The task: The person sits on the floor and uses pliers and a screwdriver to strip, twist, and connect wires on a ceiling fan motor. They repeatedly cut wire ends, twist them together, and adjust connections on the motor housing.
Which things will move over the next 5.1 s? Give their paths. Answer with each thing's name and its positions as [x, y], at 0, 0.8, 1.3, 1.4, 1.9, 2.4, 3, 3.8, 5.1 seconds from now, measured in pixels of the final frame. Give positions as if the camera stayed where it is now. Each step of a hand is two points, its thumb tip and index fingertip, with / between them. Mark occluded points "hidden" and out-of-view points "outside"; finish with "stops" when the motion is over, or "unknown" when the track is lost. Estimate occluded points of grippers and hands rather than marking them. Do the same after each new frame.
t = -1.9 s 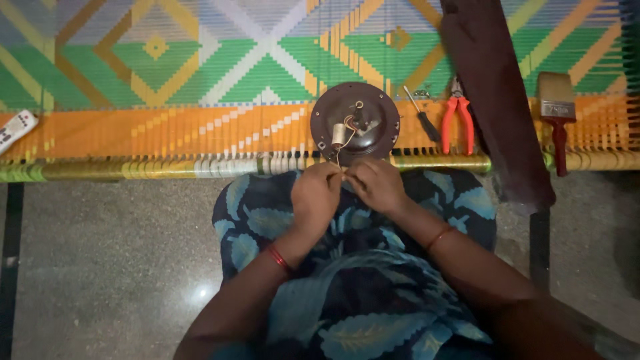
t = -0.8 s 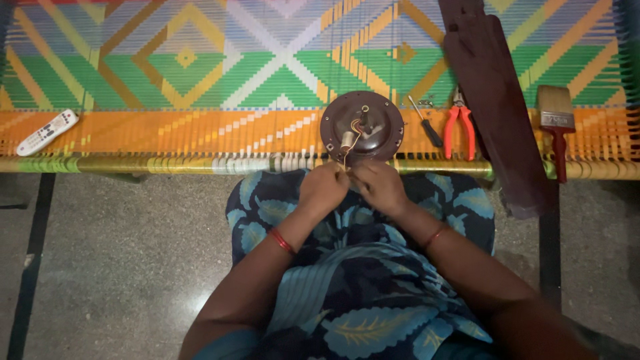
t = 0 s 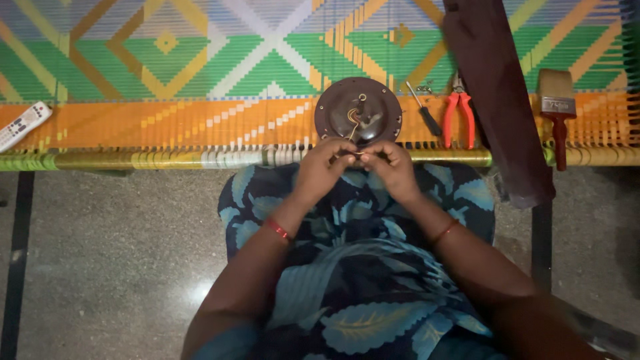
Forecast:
red-handled pliers: [459, 108] [459, 108] [459, 108] [459, 108] [459, 108] [462, 106] [462, 117] [471, 113] [381, 152]
thin fan motor wires with capacitor: [353, 145] [356, 141] [353, 143] [352, 143] [351, 138] [354, 138] [354, 143] [354, 134] [358, 122]
left hand: [352, 159]/[353, 148] [361, 152]/[359, 149] [349, 151]/[354, 147] [349, 151]/[354, 148] [353, 153]/[353, 150] [347, 143]/[355, 133] [353, 160]/[350, 151] [351, 141]/[348, 138] [364, 131]/[359, 130]
right hand: [365, 159]/[364, 156] [370, 150]/[370, 151] [373, 149]/[374, 139] [369, 152]/[368, 145] [389, 135]/[389, 137] [438, 134]/[465, 123] [453, 117]/[458, 130] [479, 144]/[473, 129] [405, 177]/[388, 163]

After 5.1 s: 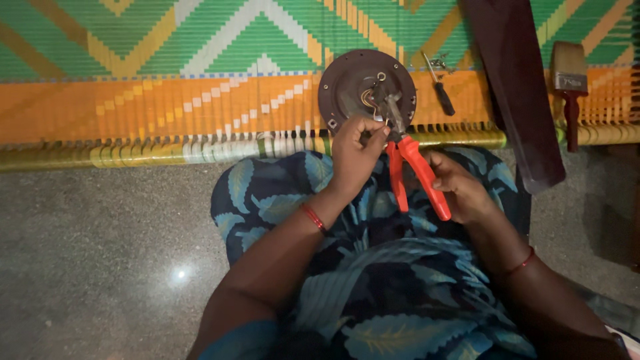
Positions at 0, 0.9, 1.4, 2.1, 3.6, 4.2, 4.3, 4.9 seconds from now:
left hand: [386, 130]/[380, 129] [387, 128]/[382, 126] [387, 128]/[383, 127] [387, 130]/[383, 127] [390, 137]/[386, 134] [373, 138]/[386, 130] [377, 133]/[385, 132] [385, 138]/[382, 136]
right hand: [434, 184]/[410, 166] [434, 187]/[418, 173] [434, 189]/[418, 173] [429, 191]/[409, 174] [406, 179]/[418, 159] [402, 187]/[409, 169] [403, 179]/[407, 181] [407, 177]/[401, 160]

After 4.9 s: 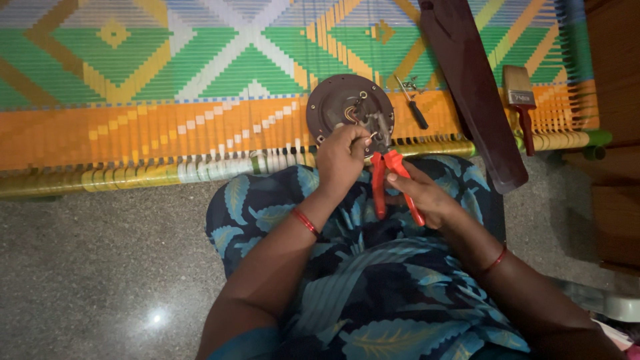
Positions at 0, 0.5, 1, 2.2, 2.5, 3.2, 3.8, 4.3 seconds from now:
right hand: [390, 174]/[382, 162] [387, 177]/[383, 165] [393, 171]/[382, 163] [388, 178]/[383, 166] [386, 177]/[383, 178] [381, 175]/[377, 159] [382, 175]/[374, 161] [379, 179]/[377, 166]

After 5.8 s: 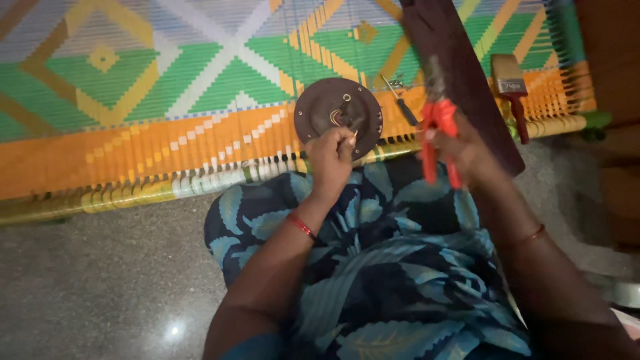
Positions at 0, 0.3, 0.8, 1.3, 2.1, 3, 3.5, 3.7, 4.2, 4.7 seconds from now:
red-handled pliers: [439, 120] [428, 130] [444, 102] [433, 108] stops
left hand: [353, 139]/[350, 138] [350, 137]/[348, 133] [349, 132]/[356, 124] [355, 129]/[351, 127] [350, 130]/[355, 128] [352, 141]/[362, 135] [354, 140]/[356, 138] [352, 141]/[357, 137] [363, 139]/[358, 135] [356, 137]/[353, 138]
right hand: [432, 134]/[431, 111] [425, 147]/[423, 126] [443, 106]/[450, 89] [428, 111]/[444, 92] [363, 131]/[364, 110] [370, 140]/[369, 147] [390, 140]/[393, 132] [369, 145]/[374, 134] [369, 142]/[374, 140] [373, 146]/[374, 137]

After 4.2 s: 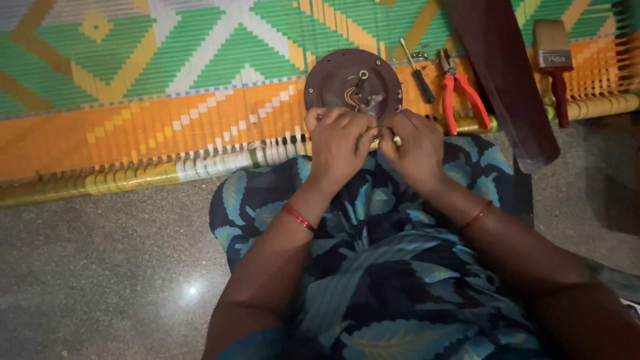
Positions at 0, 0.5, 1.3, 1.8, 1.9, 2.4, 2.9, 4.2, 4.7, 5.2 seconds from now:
thin fan motor wires with capacitor: [370, 125] [364, 122] [371, 134] [367, 130] [367, 132] [371, 136] [376, 137] [374, 141] [378, 141] [385, 145]
left hand: [376, 130]/[371, 126] [368, 127]/[365, 127] [371, 135]/[371, 135] [370, 135]/[368, 132] [370, 135]/[368, 132] [372, 138]/[373, 138] [375, 139]/[374, 139] [370, 140]/[374, 137] [378, 139]/[378, 137] [383, 145]/[381, 142]
right hand: [383, 130]/[389, 128] [387, 136]/[390, 125] [385, 132]/[382, 139] [384, 146]/[377, 135] [386, 145]/[380, 135] [396, 141]/[393, 141] [384, 142]/[390, 138] [387, 149]/[388, 139] [396, 148]/[395, 148] [399, 146]/[397, 146]

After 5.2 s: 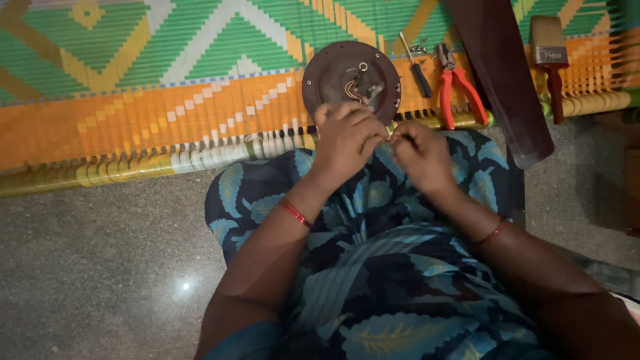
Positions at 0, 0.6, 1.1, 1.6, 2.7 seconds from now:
thin fan motor wires with capacitor: [385, 137] [387, 137] [386, 139] [385, 135] [365, 122]
left hand: [383, 137]/[381, 134] [381, 137]/[376, 140] [383, 140]/[381, 139] [382, 137]/[379, 136] [361, 130]/[356, 114]

